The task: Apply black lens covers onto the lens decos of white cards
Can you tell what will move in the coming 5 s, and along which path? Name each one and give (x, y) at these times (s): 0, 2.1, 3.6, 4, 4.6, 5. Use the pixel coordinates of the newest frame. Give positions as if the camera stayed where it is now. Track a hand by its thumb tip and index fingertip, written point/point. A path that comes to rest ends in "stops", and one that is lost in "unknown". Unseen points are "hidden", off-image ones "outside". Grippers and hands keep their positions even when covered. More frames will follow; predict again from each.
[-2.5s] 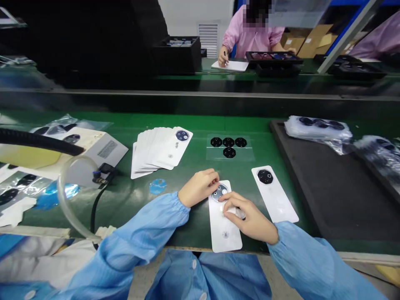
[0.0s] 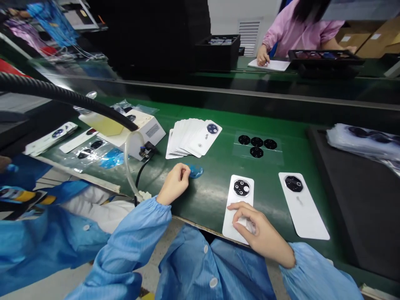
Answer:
white phone back card: (238, 208) (204, 227) (70, 219) (62, 222) (111, 250) (227, 209)
small white wiping cloth: (250, 226) hidden hidden hidden (271, 208) (263, 196)
blue protective film: (194, 172) (184, 169) stops
left hand: (189, 171)/(190, 173) (202, 258)/(193, 216) (52, 224)/(55, 212) (44, 226)/(48, 214) (98, 242)/(100, 229) (223, 198)/(217, 177)

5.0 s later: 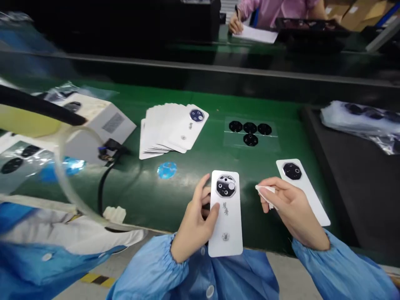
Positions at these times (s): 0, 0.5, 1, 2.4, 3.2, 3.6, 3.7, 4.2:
small white wiping cloth: (266, 194) (239, 190) (236, 190) (234, 190) (254, 182) (248, 185) (245, 186) (238, 195)
left hand: (219, 202)/(208, 175) (222, 199)/(219, 176) (222, 200)/(221, 175) (222, 203)/(222, 175) (221, 197)/(217, 174) stops
right hand: (261, 187)/(258, 188) (234, 187)/(230, 187) (232, 186)/(229, 187) (231, 187)/(228, 188) (243, 183)/(242, 181) (238, 184)/(238, 184) (237, 186)/(236, 185) (233, 191)/(230, 192)

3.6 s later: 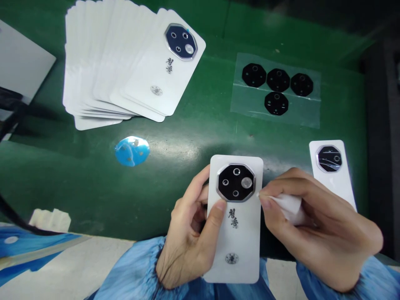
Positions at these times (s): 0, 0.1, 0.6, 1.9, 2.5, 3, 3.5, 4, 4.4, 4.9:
white phone back card: (234, 218) (234, 218) (234, 217) (233, 221) (232, 228) (234, 231) (235, 226) (230, 198) stops
small white wiping cloth: (286, 205) (280, 205) (256, 208) (276, 208) (289, 209) (288, 207) (287, 203) (297, 173) (311, 153) (317, 148)
left hand: (225, 201)/(218, 165) (225, 201)/(217, 164) (225, 201)/(222, 166) (225, 204)/(217, 167) (224, 202)/(217, 167) (223, 203)/(218, 167) (226, 205)/(218, 166) (221, 190)/(213, 151) (238, 124)/(239, 112) (287, 114)/(269, 93)
right hand: (262, 195)/(264, 200) (259, 196)/(260, 200) (246, 197)/(242, 200) (259, 195)/(256, 201) (265, 199)/(265, 203) (264, 199)/(266, 203) (262, 196)/(264, 200) (279, 165)/(279, 168) (295, 149)/(295, 147) (304, 143)/(299, 140)

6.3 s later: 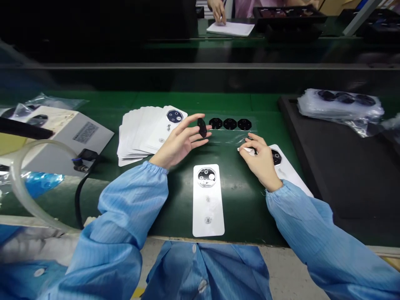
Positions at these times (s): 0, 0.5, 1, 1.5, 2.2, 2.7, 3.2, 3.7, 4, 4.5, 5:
black octagonal lens cover: (202, 127) (193, 161) (204, 176) (204, 175) (204, 174) (205, 174) (206, 174) (206, 174) (205, 174) stops
small white wiping cloth: (249, 151) (234, 184) (233, 184) (232, 184) (232, 184) (231, 185) (231, 186) (231, 186) (232, 186) (225, 186) (218, 187)
left hand: (199, 125)/(204, 115) (194, 169)/(192, 142) (203, 185)/(207, 160) (204, 184)/(207, 160) (204, 183)/(208, 157) (203, 182)/(208, 157) (201, 183)/(208, 156) (203, 181)/(210, 155) (203, 182)/(209, 155) (205, 184)/(205, 157) (204, 189)/(201, 158)
right hand: (241, 150)/(240, 150) (226, 185)/(225, 189) (227, 185)/(226, 189) (227, 185)/(225, 188) (227, 185)/(225, 189) (226, 185)/(224, 189) (226, 186)/(225, 190) (226, 186)/(225, 191) (226, 186)/(225, 191) (222, 196)/(215, 194) (213, 186)/(210, 190)

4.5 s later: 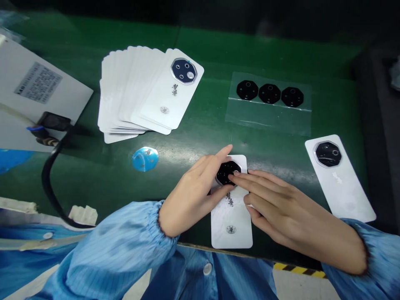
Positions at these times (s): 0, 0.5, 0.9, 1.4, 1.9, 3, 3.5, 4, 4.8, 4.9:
white phone back card: (231, 202) (228, 202) (254, 193) (264, 188) (260, 191) (259, 190) (261, 189) (261, 191) (261, 202) (261, 202)
black octagonal lens cover: (228, 173) (226, 174) (249, 159) (265, 151) (263, 156) (259, 157) stops
small white wiping cloth: (262, 196) (254, 198) (307, 207) (343, 222) (336, 221) (339, 226) (343, 227) (340, 226) (347, 230) (349, 230)
left hand: (229, 185)/(235, 147) (227, 192)/(228, 148) (252, 173)/(254, 132) (261, 144)/(266, 117) (243, 138)/(262, 121) (255, 148)/(266, 123) (244, 143)/(268, 120) (238, 139)/(274, 117) (240, 136)/(267, 122) (240, 136)/(265, 122)
right hand: (254, 207)/(241, 199) (244, 195)/(239, 199) (286, 207)/(290, 210) (313, 225)/(328, 235) (307, 232)/(328, 244) (311, 239)/(329, 253) (315, 246)/(335, 253) (312, 235)/(329, 247) (334, 251)/(341, 252) (339, 250)/(345, 253)

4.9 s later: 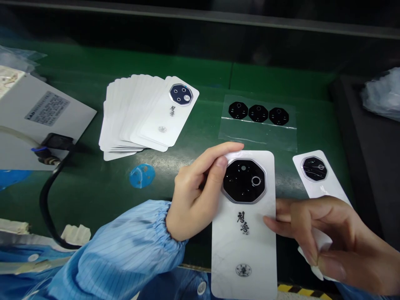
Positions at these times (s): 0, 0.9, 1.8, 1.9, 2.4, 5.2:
white phone back card: (244, 223) (246, 218) (244, 224) (244, 224) (239, 220) outside
white phone back card: (171, 112) (171, 112) (171, 112) (171, 112) (171, 112) (248, 239)
black octagonal lens cover: (244, 181) hidden (245, 183) (245, 184) (239, 188) outside
small white wiping cloth: (319, 247) (323, 254) (327, 260) (327, 260) (319, 252) hidden
left hand: (226, 160)/(246, 149) (222, 170)/(256, 150) (220, 162)/(243, 150) (220, 162)/(243, 150) (219, 168)/(239, 150) (243, 204)/(238, 176)
right hand: (310, 267)/(316, 270) (308, 273)/(318, 283) (325, 285)/(314, 285) (323, 287)/(315, 286) (302, 274)/(308, 270) (280, 271)/(285, 270)

